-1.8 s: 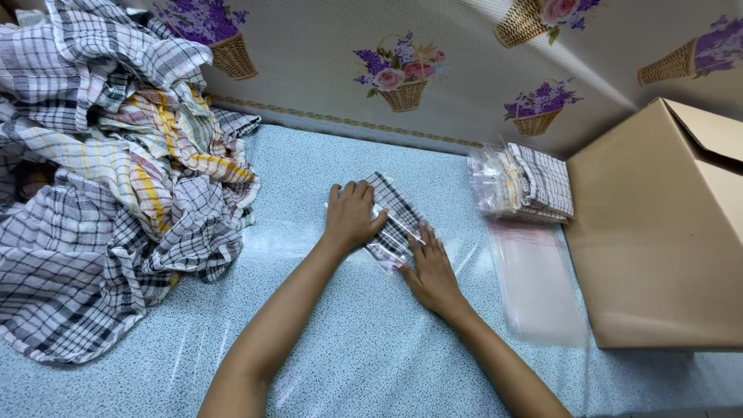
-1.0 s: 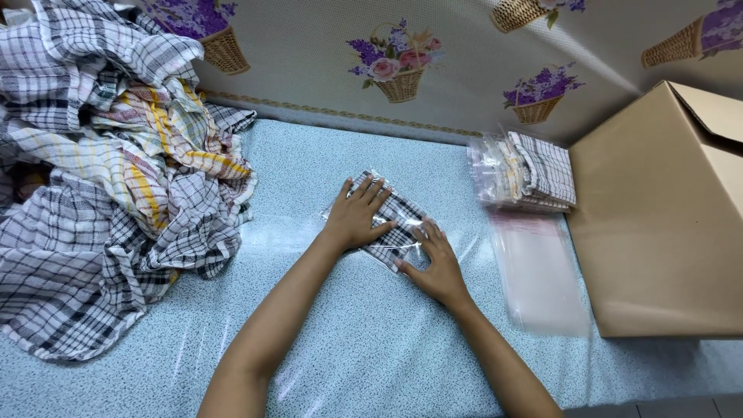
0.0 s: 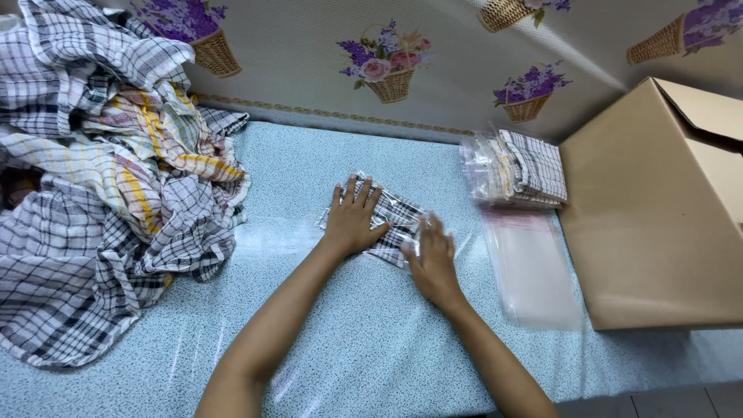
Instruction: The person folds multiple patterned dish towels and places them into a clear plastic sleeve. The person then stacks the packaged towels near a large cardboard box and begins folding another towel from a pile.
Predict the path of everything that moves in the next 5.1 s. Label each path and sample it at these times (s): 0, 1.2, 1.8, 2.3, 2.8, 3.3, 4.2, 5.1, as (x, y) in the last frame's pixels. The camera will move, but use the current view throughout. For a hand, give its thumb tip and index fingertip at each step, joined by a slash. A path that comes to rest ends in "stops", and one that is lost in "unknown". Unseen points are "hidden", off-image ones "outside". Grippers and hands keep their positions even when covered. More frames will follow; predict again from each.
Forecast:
folded checked towel in clear plastic sleeve: (381, 222) (398, 230) (444, 208) (537, 141) (527, 165) (526, 165) (521, 159) (526, 165)
left hand: (395, 222)/(379, 190) (388, 198)/(389, 189) (375, 197)/(368, 190) (379, 211)/(377, 196) (390, 210)/(377, 182) (400, 204)/(387, 181) (499, 181)/(499, 149) (234, 140)/(231, 139)
right hand: (401, 240)/(420, 217) (427, 238)/(448, 215) (457, 219)/(459, 206) (549, 178)/(547, 148) (515, 158)/(529, 141) (504, 158)/(512, 144) (516, 155)/(535, 133) (374, 202)/(380, 186)

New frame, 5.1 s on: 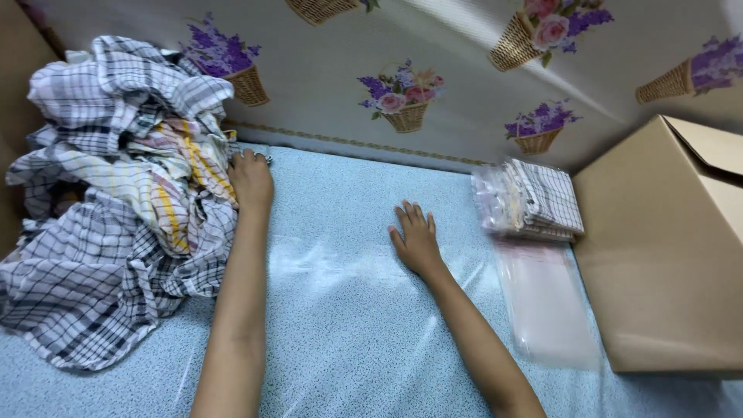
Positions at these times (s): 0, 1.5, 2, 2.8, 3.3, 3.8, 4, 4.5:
black and white checked dish towel: (247, 156) (400, 230) (386, 227) (360, 212) stops
pile of patterned dish towels: (125, 200) (125, 200) (125, 200) (142, 207) (140, 204) (138, 206) stops
left hand: (261, 162)/(258, 161) (393, 195)/(394, 189) (346, 187)/(350, 183) (244, 164)/(219, 138) (224, 137)/(194, 112) (212, 127)/(199, 126) (167, 118)/(109, 94) (281, 132)/(266, 92)
right hand: (388, 225)/(395, 210) (433, 208)/(441, 186) (422, 225)/(422, 202) (421, 219)/(412, 211) (421, 217)/(412, 210) stops

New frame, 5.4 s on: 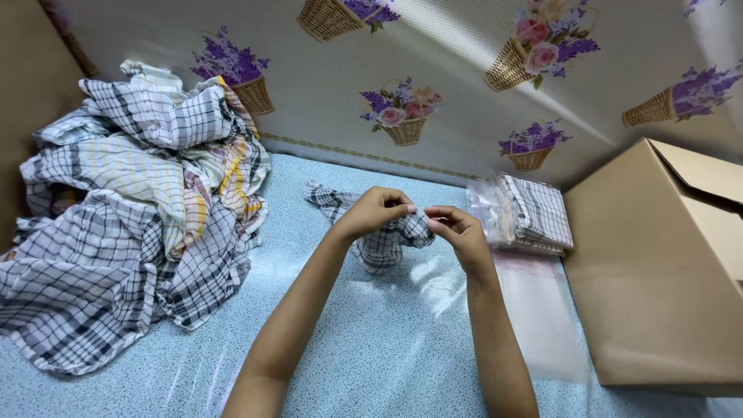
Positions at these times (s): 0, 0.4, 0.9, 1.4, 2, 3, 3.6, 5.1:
black and white checked dish towel: (381, 235) (394, 233) (387, 235) (392, 270) (397, 277) (430, 264) (411, 258) (373, 229)
left hand: (411, 209)/(415, 212) (399, 205)/(402, 200) (361, 188)/(357, 191) (456, 238)/(458, 220) (457, 227)/(459, 223) (363, 157)/(365, 158) (321, 157)/(322, 157) (308, 187)/(309, 191)
right hand: (427, 223)/(428, 211) (453, 219)/(448, 208) (479, 220)/(480, 204) (466, 227)/(463, 213) (462, 234)/(458, 228) (491, 223)/(487, 217) (510, 252)/(508, 244) (432, 234)/(434, 233)

